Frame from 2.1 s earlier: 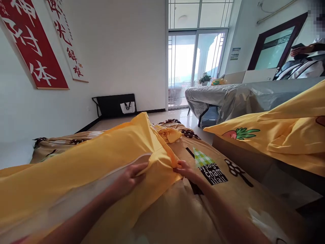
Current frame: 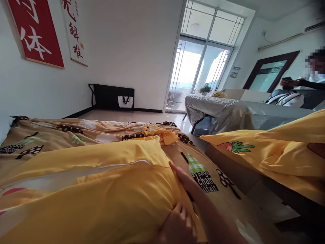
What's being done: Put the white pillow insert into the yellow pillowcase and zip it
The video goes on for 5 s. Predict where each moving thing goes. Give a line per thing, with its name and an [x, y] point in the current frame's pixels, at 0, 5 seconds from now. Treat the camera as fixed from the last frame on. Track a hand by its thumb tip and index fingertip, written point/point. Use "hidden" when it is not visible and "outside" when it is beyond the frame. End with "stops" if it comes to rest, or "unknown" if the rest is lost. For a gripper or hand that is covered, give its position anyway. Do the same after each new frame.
yellow pillowcase: [91, 193] [124, 84]
right hand: [171, 162]/[165, 168] [164, 102]/[165, 99]

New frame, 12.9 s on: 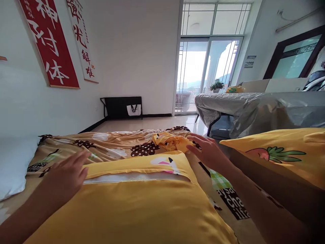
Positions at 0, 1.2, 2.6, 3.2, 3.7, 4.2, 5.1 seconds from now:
yellow pillowcase: [129, 200] [126, 196] [130, 178] [129, 179] [129, 181] [128, 181] [130, 183]
white pillow insert: [127, 178] [98, 188] hidden [117, 190] [114, 188] stops
left hand: [84, 162]/[92, 150] [169, 175]/[169, 163] unknown
right hand: [188, 143]/[186, 138] [180, 172]/[173, 162] [187, 168]/[174, 157] [187, 163]/[181, 158] [183, 162]/[177, 157] [188, 162]/[181, 158] [186, 161]/[181, 157]

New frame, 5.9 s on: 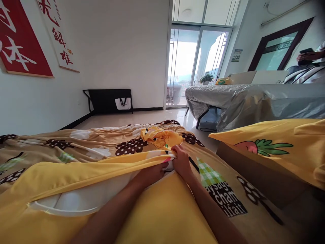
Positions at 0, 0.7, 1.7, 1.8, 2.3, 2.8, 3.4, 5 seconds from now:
left hand: [163, 171]/[170, 168] [175, 171]/[180, 171] [176, 178]/[180, 179] [177, 178]/[181, 177] unknown
right hand: [175, 158]/[170, 152] [177, 161]/[170, 152] [178, 161]/[170, 158] [178, 161]/[170, 160] [179, 164]/[171, 156] [176, 161]/[169, 156] [176, 160]/[173, 161] [174, 163]/[173, 165]

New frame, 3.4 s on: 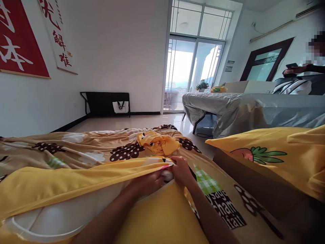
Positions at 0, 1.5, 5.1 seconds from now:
yellow pillowcase: [102, 197] [103, 195] [102, 205]
white pillow insert: [76, 213] [82, 207] hidden
left hand: [166, 177]/[172, 168] [167, 167]/[167, 170] unknown

